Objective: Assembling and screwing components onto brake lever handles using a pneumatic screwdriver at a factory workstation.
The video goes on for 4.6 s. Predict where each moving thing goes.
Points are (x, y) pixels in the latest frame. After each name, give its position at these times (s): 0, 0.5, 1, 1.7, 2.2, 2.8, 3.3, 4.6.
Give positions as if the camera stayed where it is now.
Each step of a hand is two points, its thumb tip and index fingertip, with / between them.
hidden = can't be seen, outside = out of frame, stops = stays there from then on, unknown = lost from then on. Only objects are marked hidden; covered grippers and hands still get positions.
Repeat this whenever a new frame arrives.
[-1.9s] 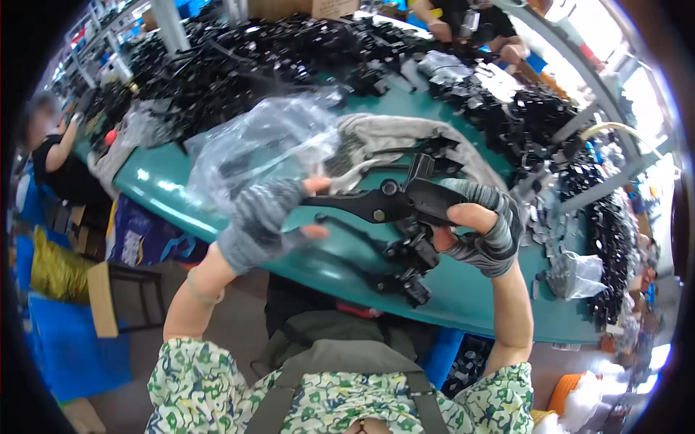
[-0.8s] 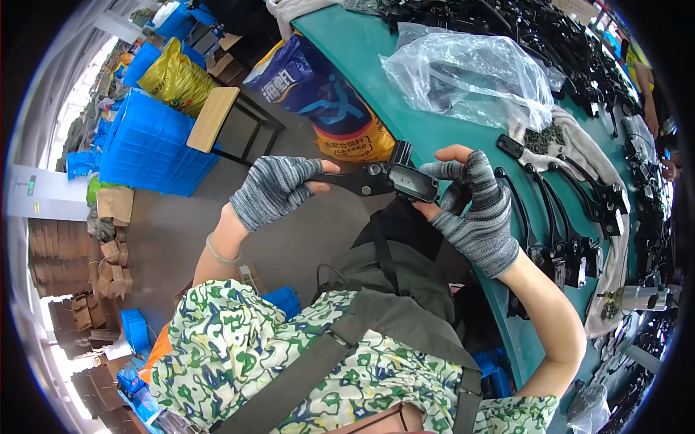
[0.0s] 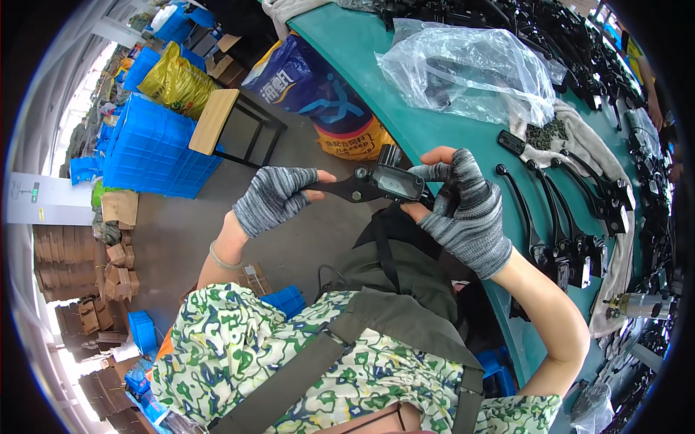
black brake lever assembly: (372, 184) (375, 179) (378, 179) (384, 178) (389, 173) (428, 160) (586, 56) (597, 414)
left hand: (322, 198)/(330, 177) (311, 196)/(315, 172) (314, 193)/(319, 168) (311, 185)/(320, 160) (318, 180)/(328, 152) (363, 183)/(372, 167) (584, 143)/(577, 146) (591, 305)/(607, 296)
right hand: (411, 209)/(424, 160) (410, 205)/(428, 155) (416, 202)/(436, 159) (425, 200)/(442, 163) (434, 202)/(444, 166) (470, 171)/(493, 140) (535, 200)/(548, 185) (538, 425)/(533, 413)

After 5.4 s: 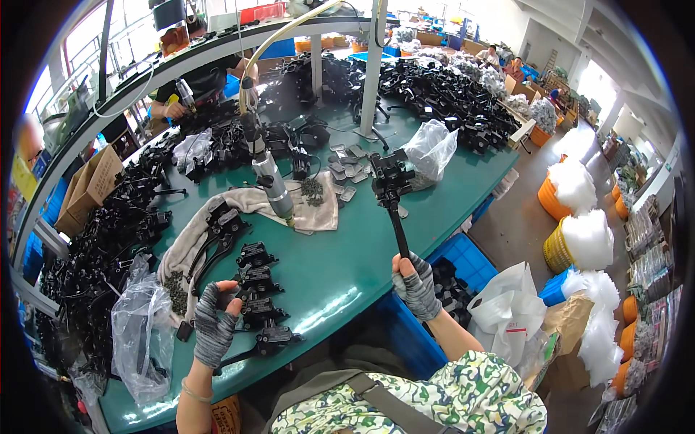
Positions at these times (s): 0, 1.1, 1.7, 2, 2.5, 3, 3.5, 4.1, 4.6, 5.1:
black brake lever assembly: (391, 190) (406, 192) (439, 202) (435, 210) (425, 212) (371, 61) hidden hidden hidden hidden
left hand: (241, 302)/(236, 287) (239, 306)/(237, 295) (236, 290)/(232, 284) (247, 284)/(243, 280) (232, 296)/(230, 296) (210, 331)/(209, 332) (193, 377)/(192, 379) (190, 377)/(189, 379) (191, 382)/(192, 384) (194, 369)/(195, 370)
right hand: (403, 259)/(395, 270) (412, 257)/(404, 269) (437, 259)/(429, 270) (432, 262)/(424, 272) (424, 262)/(420, 270) (388, 118)/(383, 129) (248, 6)/(246, 16) (209, 18)/(207, 25) (210, 29)/(211, 27) (204, 27)/(211, 23)

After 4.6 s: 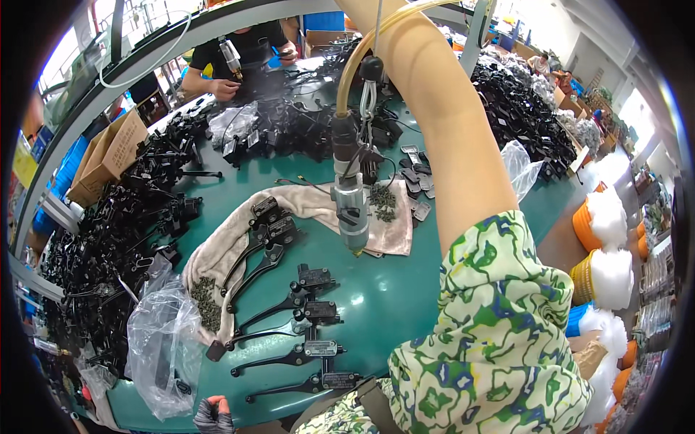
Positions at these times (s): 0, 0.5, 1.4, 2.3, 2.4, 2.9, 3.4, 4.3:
silver pneumatic screwdriver: (350, 202) (350, 202) (350, 202) (350, 202) (350, 202) (350, 202) (350, 202) (354, 183)
left hand: (221, 402)/(222, 403) (225, 389)/(226, 389) (236, 420)/(236, 420) (287, 395)/(285, 391) (280, 398)/(277, 394) (249, 353)/(250, 346) (294, 301)/(293, 288) (301, 284)/(301, 273)
right hand: outside outside (452, 82)/(453, 85) (413, 311)/(412, 300) (396, 313)/(394, 304) (382, 296)/(381, 286) (352, 240)/(378, 199) (328, 215)/(341, 189)

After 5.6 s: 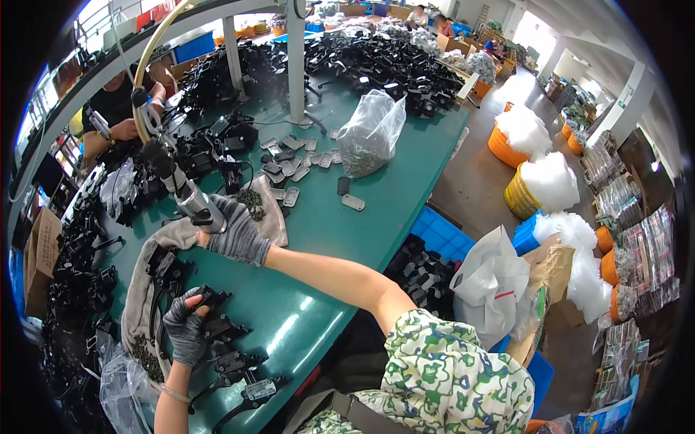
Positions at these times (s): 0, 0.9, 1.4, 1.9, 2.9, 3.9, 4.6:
silver pneumatic screwdriver: (195, 204) (155, 262) (139, 262) (135, 238) (208, 207) (154, 251) (143, 263)
left hand: (205, 311)/(201, 300) (212, 299)/(207, 286) (214, 300)/(207, 287) (203, 311)/(196, 297) (238, 218)/(220, 199) (210, 300)/(201, 288) (211, 299)/(203, 287)
right hand: (198, 236)/(203, 215) (171, 238)/(171, 239) (161, 250)/(158, 225) (192, 239)/(169, 224) (237, 216)/(259, 185) (186, 249)/(178, 231) (165, 249)/(161, 228)

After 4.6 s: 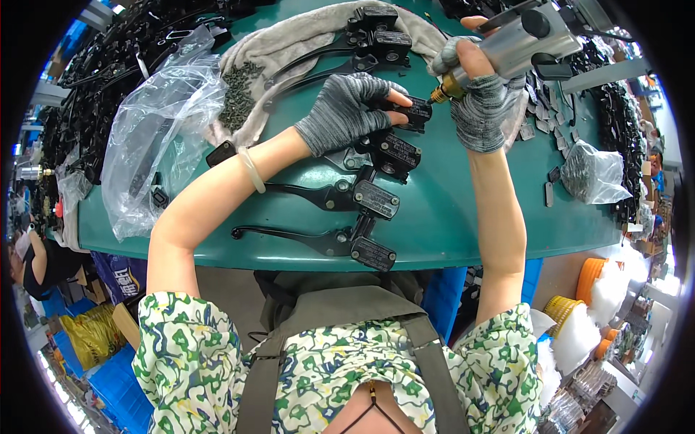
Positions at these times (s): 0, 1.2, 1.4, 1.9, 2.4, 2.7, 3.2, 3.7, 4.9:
silver pneumatic screwdriver: (515, 46) (465, 25) (445, 21) (437, 21) (452, 28) (549, 90) (533, 118) (522, 103) (523, 101)
left hand: (401, 122)/(408, 104) (407, 124)/(403, 100) (407, 126)/(407, 101) (410, 124)/(402, 102) (405, 120)/(398, 100) (399, 133)/(403, 110) (391, 166)/(398, 144) (390, 164)/(397, 141) unknown
right hand: (464, 44)/(466, 23) (412, 36)/(412, 14) (402, 39)/(394, 15) (394, 36)/(395, 15) (412, 39)/(408, 21) (460, 83)/(460, 40) (471, 123)/(470, 75) (456, 113)/(454, 77) (458, 109)/(456, 71)

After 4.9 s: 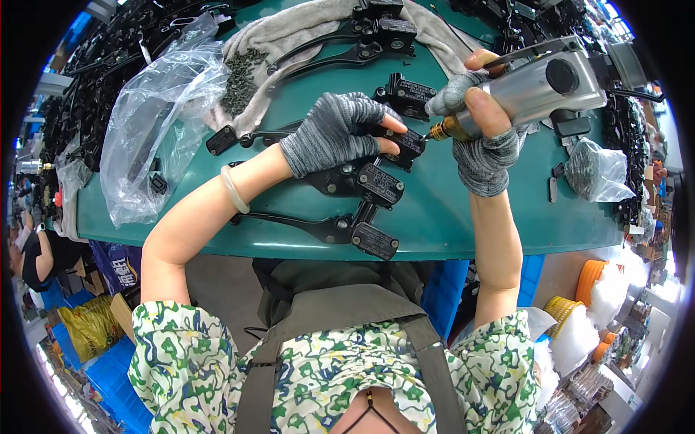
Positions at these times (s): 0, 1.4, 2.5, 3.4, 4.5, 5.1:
silver pneumatic screwdriver: (532, 89) (562, 90) (480, 50) (509, 148) (479, 115) (463, 96)
right hand: (467, 94)/(463, 58) (469, 87)/(458, 41) (424, 77)/(411, 35) (437, 154)/(444, 89) (435, 135)/(422, 78) (379, 122)/(386, 68)

